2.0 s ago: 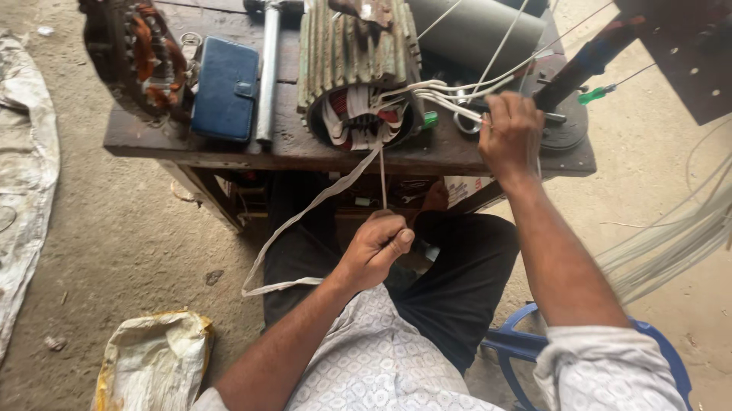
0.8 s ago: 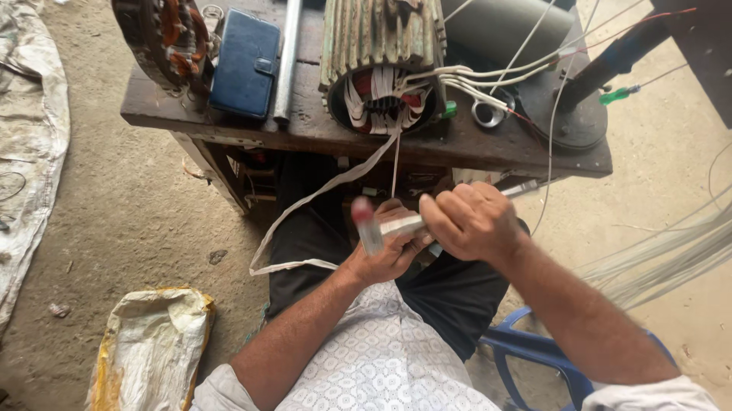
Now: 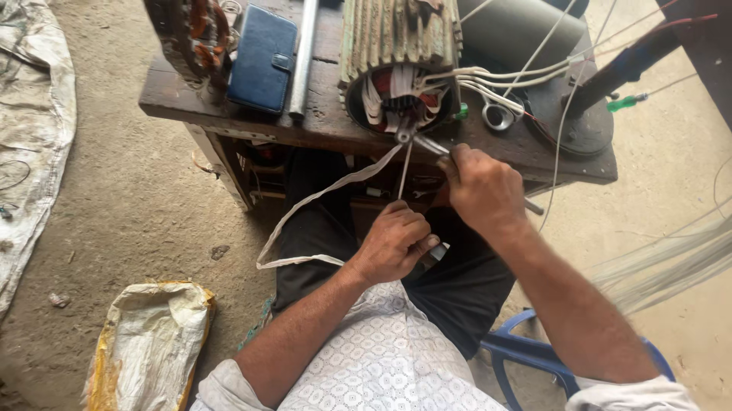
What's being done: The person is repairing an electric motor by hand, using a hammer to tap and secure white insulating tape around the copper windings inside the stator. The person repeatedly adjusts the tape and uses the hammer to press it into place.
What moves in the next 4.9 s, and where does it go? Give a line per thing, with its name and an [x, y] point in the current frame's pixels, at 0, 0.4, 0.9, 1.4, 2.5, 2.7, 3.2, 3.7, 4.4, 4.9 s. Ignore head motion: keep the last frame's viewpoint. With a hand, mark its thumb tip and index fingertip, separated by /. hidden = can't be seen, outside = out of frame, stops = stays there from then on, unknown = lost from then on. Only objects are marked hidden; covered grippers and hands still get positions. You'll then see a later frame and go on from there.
small metal hammer with red tip: [452, 158] [434, 156] [435, 148] [443, 186] [536, 125] stops
white insulating tape: [318, 195] [312, 199] [318, 194] [320, 193] [350, 192] [442, 232] [435, 236] [433, 235] [421, 229] [427, 229]
left hand: [439, 242]/[421, 245] [439, 241]/[423, 242] [437, 241]/[424, 243] [437, 241]/[420, 244] [455, 294]/[442, 281] [432, 248]/[424, 235] [412, 125]/[397, 124] [400, 162]/[388, 151] [399, 150]/[392, 146] [398, 134]/[387, 122]
right hand: [436, 158]/[453, 165] [436, 161]/[446, 166] [433, 156]/[445, 167] [442, 185]/[459, 175] [442, 147]/[442, 157] [431, 168]/[422, 178] [456, 169]/[441, 177] [452, 174]/[439, 180] stops

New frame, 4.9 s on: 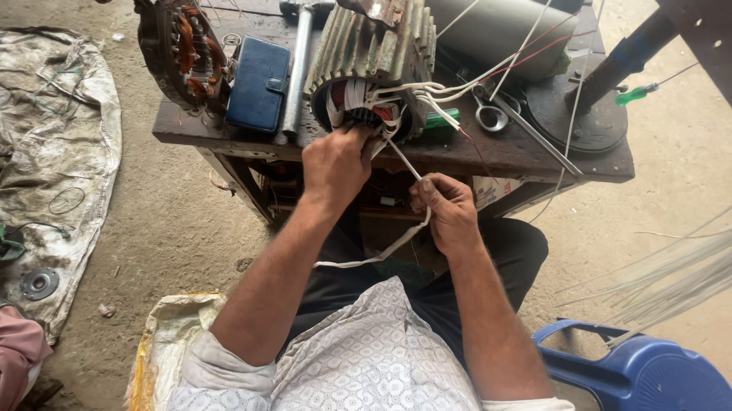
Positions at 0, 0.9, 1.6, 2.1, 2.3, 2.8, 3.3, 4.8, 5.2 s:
white insulating tape: [409, 234] [389, 248] [392, 231] [374, 225] [378, 227] [257, 196] [351, 152] [328, 223] [349, 244]
left hand: [378, 144]/[367, 134] [366, 147]/[370, 158] [327, 157]/[333, 160] [378, 148]/[389, 154] [370, 148]/[381, 145] [89, 246]/[103, 237] [321, 175]/[314, 169] [288, 286]/[290, 292] [326, 328]/[317, 327]
right hand: [425, 182]/[417, 189] [391, 190]/[393, 189] [437, 146]/[439, 143] [465, 135]/[468, 134] [466, 140]/[471, 138] [466, 143]/[470, 141] [404, 191]/[409, 188] [397, 172]/[388, 147] [364, 181]/[375, 171]

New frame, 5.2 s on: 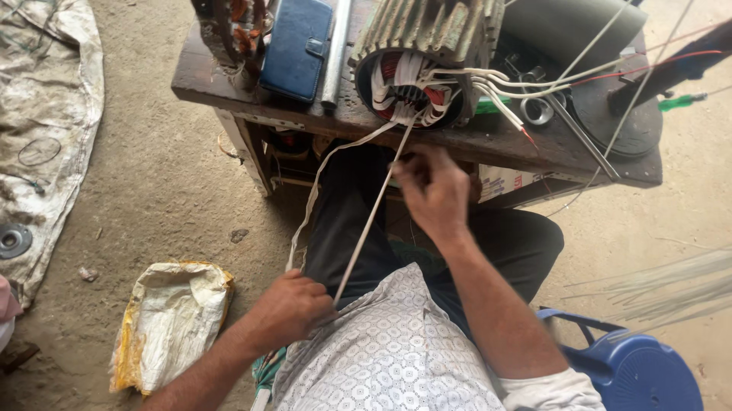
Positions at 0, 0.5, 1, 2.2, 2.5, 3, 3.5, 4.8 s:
white insulating tape: [366, 228] [349, 183] [317, 193] [433, 161] [445, 186] [414, 211] [406, 184] [371, 213]
ribbed green motor stator: [423, 48] [423, 48] [430, 49] [437, 49] [440, 45] [422, 38] [416, 35] [416, 35]
left hand: [337, 315]/[326, 312] [406, 149]/[415, 156] [374, 143]/[380, 177] [423, 124]/[408, 124] [427, 121]/[410, 120] [401, 106]/[392, 116] [398, 143]/[386, 134] [334, 219]/[351, 218]
right hand: [397, 165]/[409, 155] [416, 181]/[425, 176] [440, 127]/[445, 123] [447, 184]/[450, 180] [454, 217]/[460, 216] [417, 239]/[422, 233] [416, 244]/[419, 234] [356, 312]/[355, 312]

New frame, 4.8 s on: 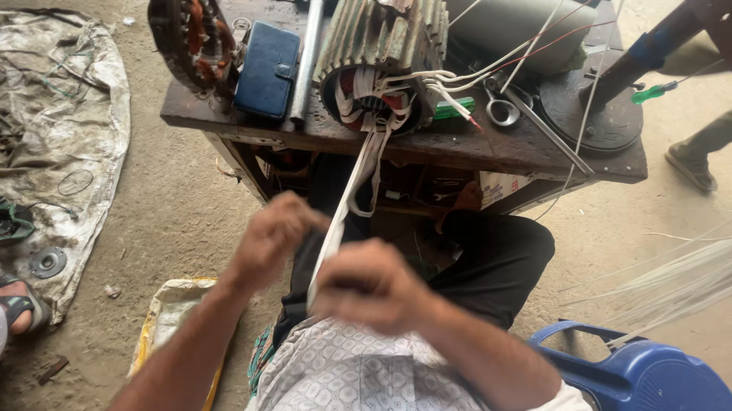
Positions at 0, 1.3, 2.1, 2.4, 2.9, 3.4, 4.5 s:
small metal hammer with red tip: [536, 123] [536, 123] [536, 123] [536, 123] [536, 123] [536, 123] [530, 139]
white insulating tape: [341, 217] [350, 190] [373, 143] [372, 135] [335, 178] stops
ribbed green motor stator: [381, 57] [381, 57] [395, 66] [403, 69] [393, 71] [391, 69] [391, 64]
left hand: [308, 223]/[330, 224] [347, 144]/[350, 159] [382, 126]/[391, 135] [361, 116]/[380, 128] [415, 168]/[409, 189] [431, 188]/[413, 202] [420, 208]/[405, 210]
right hand: [325, 304]/[327, 306] [353, 212]/[355, 207] [403, 144]/[406, 138] [404, 143]/[400, 131] [397, 154]/[405, 140] [392, 134]/[396, 131] [516, 138]/[529, 151]

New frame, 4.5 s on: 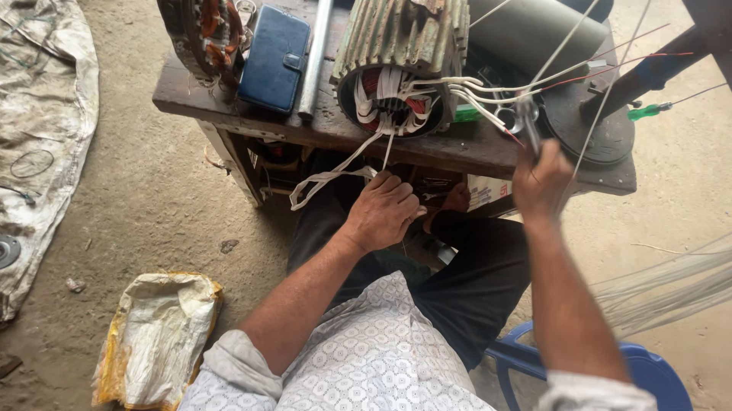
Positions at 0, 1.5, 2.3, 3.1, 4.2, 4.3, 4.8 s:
small metal hammer with red tip: [534, 143] [429, 166] [400, 179] [519, 176] [578, 141] stops
white insulating tape: [334, 175] [331, 175] [330, 177] [352, 190] [332, 248] stops
phone in blue flip case: [273, 59] [273, 59] [273, 59] [273, 59] [271, 54] [273, 56] [293, 59]
left hand: [423, 210]/[408, 211] [417, 210]/[411, 208] [399, 213]/[410, 204] [425, 297]/[405, 273] [311, 92]/[286, 68] [312, 86]/[271, 46] [303, 68]/[260, 39]
right hand: [520, 142]/[531, 155] [417, 170]/[436, 180] [395, 176]/[408, 184] [506, 170]/[517, 182] [393, 212]/[397, 205] [388, 209]/[392, 202] [352, 218]/[356, 212]

